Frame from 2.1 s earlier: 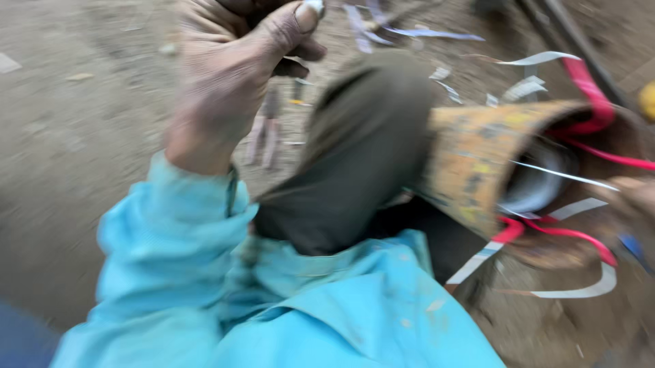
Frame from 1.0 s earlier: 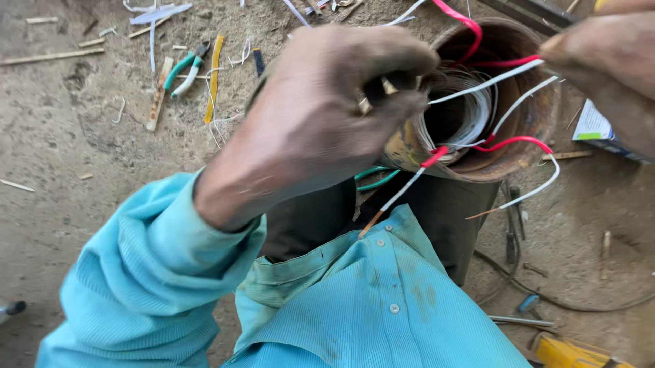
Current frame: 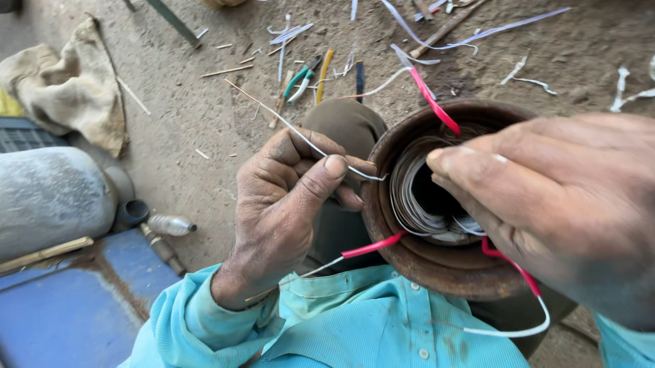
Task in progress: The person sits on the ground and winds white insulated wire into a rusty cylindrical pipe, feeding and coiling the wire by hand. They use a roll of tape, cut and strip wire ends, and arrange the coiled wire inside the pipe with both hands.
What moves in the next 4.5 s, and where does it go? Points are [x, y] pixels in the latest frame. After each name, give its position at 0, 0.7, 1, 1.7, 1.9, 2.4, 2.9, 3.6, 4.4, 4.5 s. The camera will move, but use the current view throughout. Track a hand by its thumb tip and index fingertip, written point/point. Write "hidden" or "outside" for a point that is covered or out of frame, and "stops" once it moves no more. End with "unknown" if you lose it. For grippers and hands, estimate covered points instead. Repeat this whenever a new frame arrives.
rusty cylindrical pipe: [450, 199] [441, 202] [462, 197] [529, 181] [545, 187] [560, 202] [567, 202] [549, 198] [545, 193] [545, 193]
white insulated wire: [307, 141] [324, 127] [344, 111] [422, 107] [432, 102] [444, 102] [446, 108] [441, 114] stops
left hand: [335, 161]/[340, 156] [346, 153]/[340, 153] [360, 141]/[359, 142] [388, 80]/[390, 87] [389, 80]/[389, 83] [399, 79]/[410, 92] [410, 81]/[420, 92] [405, 83]/[424, 82] [403, 84]/[424, 89] [403, 84]/[425, 88]
right hand: [443, 184]/[444, 160] [416, 179]/[420, 149] [409, 183]/[403, 150] [457, 174]/[445, 166] [479, 175]/[469, 177] [478, 191]/[464, 183] [477, 189]/[459, 184] [472, 198]/[453, 186] [462, 202]/[446, 186] [463, 202]/[448, 185]

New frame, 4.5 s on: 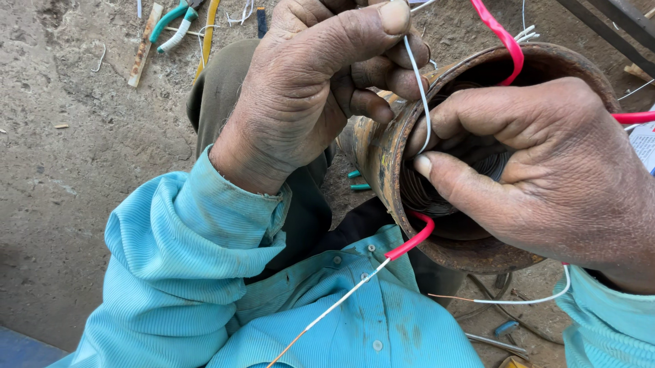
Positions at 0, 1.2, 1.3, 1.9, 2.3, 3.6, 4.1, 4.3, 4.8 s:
rusty cylindrical pipe: [450, 158] [462, 171] [457, 170] [486, 156] [495, 138] [466, 71] [456, 71] stops
white insulated wire: [416, 70] [502, 67] [508, 64] [544, 170] [535, 199] [527, 193] [521, 196] [513, 199] [503, 186]
left hand: [383, 13]/[398, 26] [416, 130]/[435, 114] [414, 140]/[435, 117] [436, 151]/[439, 117] [443, 152]/[429, 137] [442, 167]/[428, 125] [467, 174]/[437, 142] [476, 184]/[449, 154] [456, 185]/[438, 164]
right hand: [428, 171]/[410, 153] [487, 84]/[476, 82] [497, 77]/[489, 72] [568, 160]/[585, 160] [587, 261]/[581, 236] [565, 240]/[526, 201] [575, 240]/[528, 223] [575, 236]/[530, 218] [556, 219]/[524, 187]

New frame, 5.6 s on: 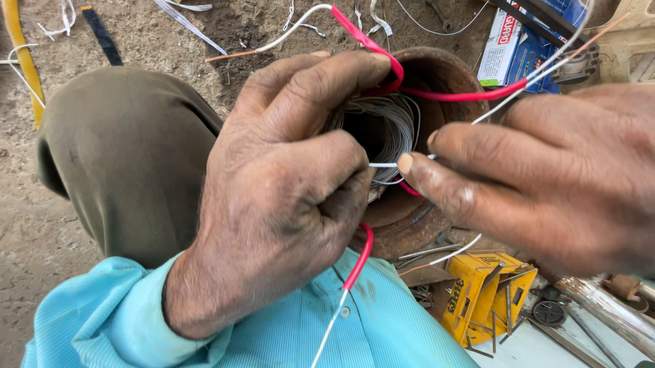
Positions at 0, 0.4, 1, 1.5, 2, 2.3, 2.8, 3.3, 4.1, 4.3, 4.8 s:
rusty cylindrical pipe: [399, 148] [402, 146] [395, 145] [396, 137] [410, 145] [415, 147] [411, 141] [408, 139] [380, 137] [380, 137] [396, 135]
white insulated wire: [394, 165] [456, 155] [473, 118] [405, 49] [476, 52] [492, 52] [494, 38] [465, 99] [477, 137] [460, 120] [470, 101]
left hand: [371, 174]/[355, 167] [357, 162]/[349, 166] [356, 159]/[349, 153] [354, 138]/[340, 151] [378, 150]/[366, 151] [384, 150]/[368, 153] [375, 143]/[365, 146] [381, 145]/[373, 139] [241, 18]/outside [239, 44]/outside [340, 159]/[352, 114]
right hand: [490, 208]/[423, 167] [496, 206]/[511, 188] [437, 219]/[451, 175] [457, 226]/[447, 190] [465, 166]/[455, 136] [483, 158]/[478, 138] [488, 127]/[508, 70] [466, 101]/[467, 72] [477, 130]/[477, 121] [479, 115]/[474, 110] [507, 91]/[500, 91]

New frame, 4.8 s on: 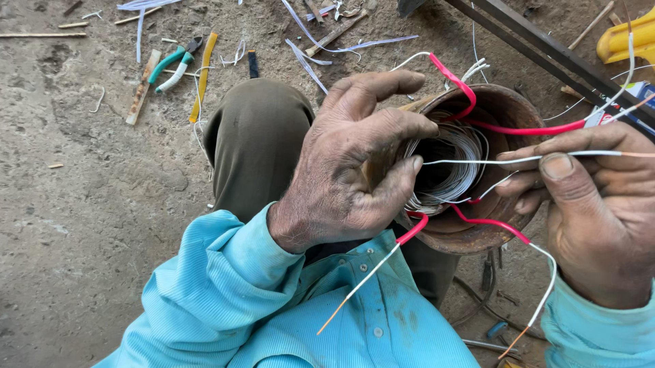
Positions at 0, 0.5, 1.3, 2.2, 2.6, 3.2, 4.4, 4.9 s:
rusty cylindrical pipe: [455, 169] [462, 169] [444, 161] [436, 146] [435, 145] [442, 160] [426, 158] [426, 158]
small white tape roll: hidden hidden hidden hidden hidden hidden [178, 211] [180, 194]
white insulated wire: [527, 158] [528, 174] [600, 123] [457, 200] [468, 207] [469, 241] hidden hidden
left hand: [406, 170]/[423, 137] [402, 168]/[436, 119] [384, 151]/[407, 101] [383, 144]/[401, 93] [385, 143]/[400, 89] [387, 155]/[405, 100] [166, 202]/[169, 189] [190, 205]/[198, 194]
right hand: [559, 152]/[554, 154] [530, 257]/[524, 219] [429, 186]/[442, 173] [469, 203]/[478, 192] [489, 215]/[486, 201] [522, 249]/[488, 244] unknown

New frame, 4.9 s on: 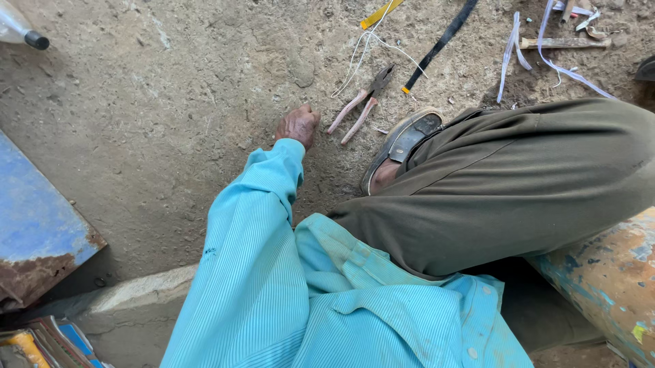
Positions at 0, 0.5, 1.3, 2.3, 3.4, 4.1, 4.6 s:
small white tape roll: [326, 108] [343, 94] outside outside outside outside outside
left hand: [313, 118]/[327, 113] [357, 83]/[356, 74] outside outside outside outside outside

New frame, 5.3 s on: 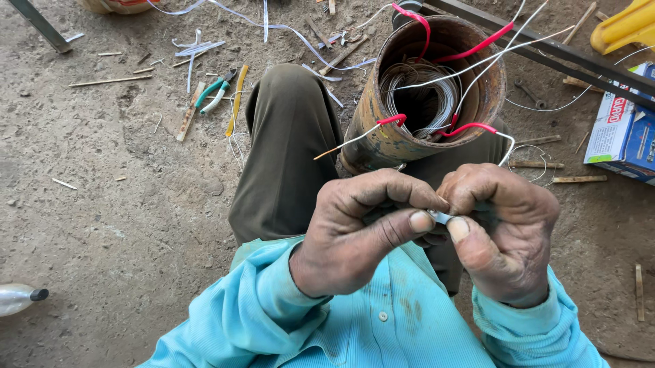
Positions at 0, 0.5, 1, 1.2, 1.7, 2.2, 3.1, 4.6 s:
small white tape roll: [436, 216] [442, 234] [452, 236] [460, 214] [454, 219] hidden hidden hidden
white insulated wire: [481, 62] [481, 62] [481, 62] [481, 62] [481, 62] [481, 62] [451, 83] [445, 96]
left hand: [423, 222]/[433, 215] [424, 249]/[440, 236] [435, 249]/[460, 232] [437, 247]/[468, 216] [430, 259]/[465, 220] [397, 119]/[403, 97] [419, 90]/[415, 77] [422, 102]/[410, 85]
right hand: [457, 223]/[457, 222] [460, 234]/[454, 229] [467, 229]/[458, 226] [473, 221]/[468, 224] [478, 224]/[465, 231] [532, 152]/[519, 134] [437, 102]/[427, 45] [438, 105]/[426, 55]

